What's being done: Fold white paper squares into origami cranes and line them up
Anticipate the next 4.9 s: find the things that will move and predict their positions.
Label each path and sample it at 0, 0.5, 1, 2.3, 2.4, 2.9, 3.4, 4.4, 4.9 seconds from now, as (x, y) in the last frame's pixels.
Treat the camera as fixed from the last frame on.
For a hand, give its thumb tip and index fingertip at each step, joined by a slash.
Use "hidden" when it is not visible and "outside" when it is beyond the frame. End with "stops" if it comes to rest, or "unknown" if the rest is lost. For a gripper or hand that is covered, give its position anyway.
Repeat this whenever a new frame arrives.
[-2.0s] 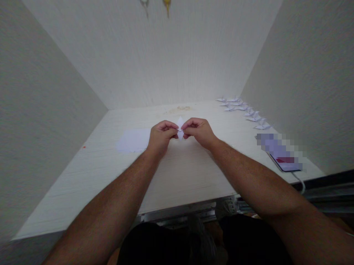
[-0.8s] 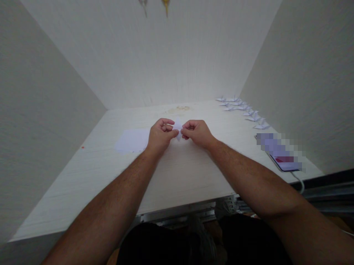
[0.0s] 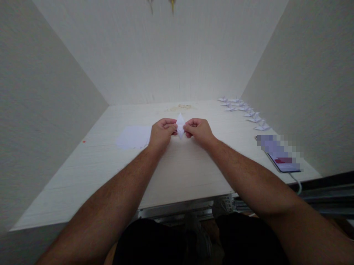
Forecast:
left hand: (178, 126)/(176, 123) (181, 125)/(177, 127) (182, 123)/(176, 125) (183, 127)/(179, 128) (183, 128)/(181, 127) (187, 132)/(186, 123) (188, 129)/(187, 124) (186, 133)/(189, 125) (184, 132)/(187, 124)

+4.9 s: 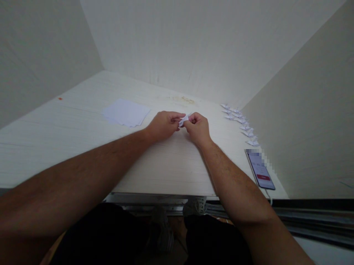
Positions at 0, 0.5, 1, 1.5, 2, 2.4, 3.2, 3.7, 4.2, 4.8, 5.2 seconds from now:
left hand: (182, 125)/(187, 118) (179, 126)/(191, 116) (180, 120)/(182, 118) (180, 122)/(180, 117) (183, 123)/(180, 121) (183, 120)/(180, 121) (183, 121)/(183, 115) (179, 117)/(184, 114) (184, 121)/(181, 117) (185, 121)/(179, 117) (186, 119)/(181, 119)
right hand: (184, 122)/(188, 124) (183, 125)/(188, 125) (189, 115)/(191, 112) (184, 118)/(187, 120) (184, 117)/(186, 120) (183, 117)/(186, 120) (185, 114)/(189, 116) (183, 120)/(180, 118) (184, 119)/(183, 120) (184, 116)/(185, 121) (185, 116)/(186, 120)

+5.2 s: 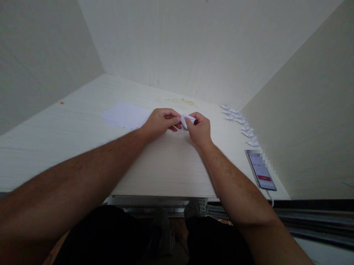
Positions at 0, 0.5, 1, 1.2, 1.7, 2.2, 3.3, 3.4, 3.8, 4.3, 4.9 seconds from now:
partly folded white paper crane: (185, 121) (186, 121) (181, 122) (181, 122) (180, 120) (180, 120) (182, 120) (181, 122) (177, 126) (175, 122) (176, 119)
left hand: (186, 120)/(181, 120) (188, 126)/(183, 121) (177, 123)/(180, 117) (176, 128)/(179, 122) (179, 131)/(181, 126) (178, 128)/(179, 125) (180, 118)/(180, 122) (182, 120)/(179, 123) (179, 125)/(178, 121) (179, 122)/(179, 110) (179, 125)/(178, 107)
right hand: (184, 118)/(185, 122) (183, 120)/(185, 122) (180, 125)/(183, 124) (181, 123)/(184, 126) (180, 118)/(186, 124) (181, 120)/(184, 124) stops

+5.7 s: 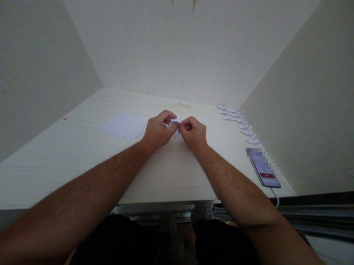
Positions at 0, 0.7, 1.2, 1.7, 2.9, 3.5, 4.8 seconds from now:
partly folded white paper crane: (175, 126) (174, 127) (175, 129) (174, 127) (174, 127) (174, 128) (173, 133)
left hand: (176, 125)/(175, 118) (179, 127)/(176, 120) (180, 125)/(174, 124) (180, 128)/(173, 126) (178, 123)/(177, 125) (178, 123)/(177, 125) (175, 125)/(173, 123)
right hand: (178, 125)/(182, 127) (178, 126)/(181, 126) (177, 127)/(182, 124) (177, 127)/(179, 126) (177, 125)/(180, 126) (176, 127)/(180, 127) (174, 132)/(178, 130)

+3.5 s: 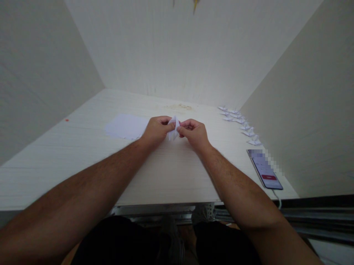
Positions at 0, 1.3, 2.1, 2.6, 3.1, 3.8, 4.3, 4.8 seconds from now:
left hand: (179, 124)/(177, 125) (175, 126)/(174, 124) (178, 130)/(174, 128) (180, 131)/(176, 129) (180, 125)/(176, 126) (178, 130)/(179, 125) (179, 123)/(175, 122) (179, 123)/(176, 125)
right hand: (176, 127)/(180, 127) (175, 133)/(178, 131) (175, 132)/(177, 132) (176, 133)/(177, 133) (180, 131)/(182, 129) (178, 128)/(183, 131) (180, 125)/(187, 126) (180, 125)/(180, 121)

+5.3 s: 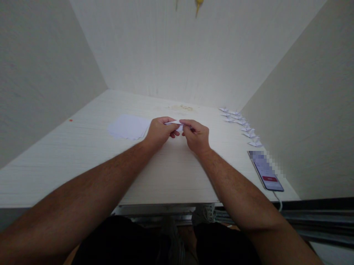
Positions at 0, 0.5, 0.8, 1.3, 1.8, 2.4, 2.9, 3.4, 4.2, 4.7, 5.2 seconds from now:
partly folded white paper crane: (178, 126) (178, 127) (180, 127) (180, 124) (182, 125) (181, 125) (180, 128) (181, 130) (181, 131) (182, 134) (183, 142)
left hand: (181, 125)/(179, 125) (179, 128)/(180, 124) (181, 123)/(178, 124) (181, 122)/(177, 123) (180, 123)/(176, 124) (183, 126)/(178, 126) (185, 127)/(180, 129) (183, 127)/(179, 128) (180, 126)/(177, 127) (183, 133)/(181, 130) (187, 140)/(184, 138)
right hand: (185, 126)/(179, 122) (186, 127)/(180, 126) (186, 128)/(180, 124) (187, 124)/(188, 123) (190, 122)/(193, 122) (185, 122)/(187, 122) (183, 124)/(184, 126) (183, 127)/(185, 129) (186, 129)/(191, 130) (184, 130)/(188, 132) (184, 137)/(189, 141)

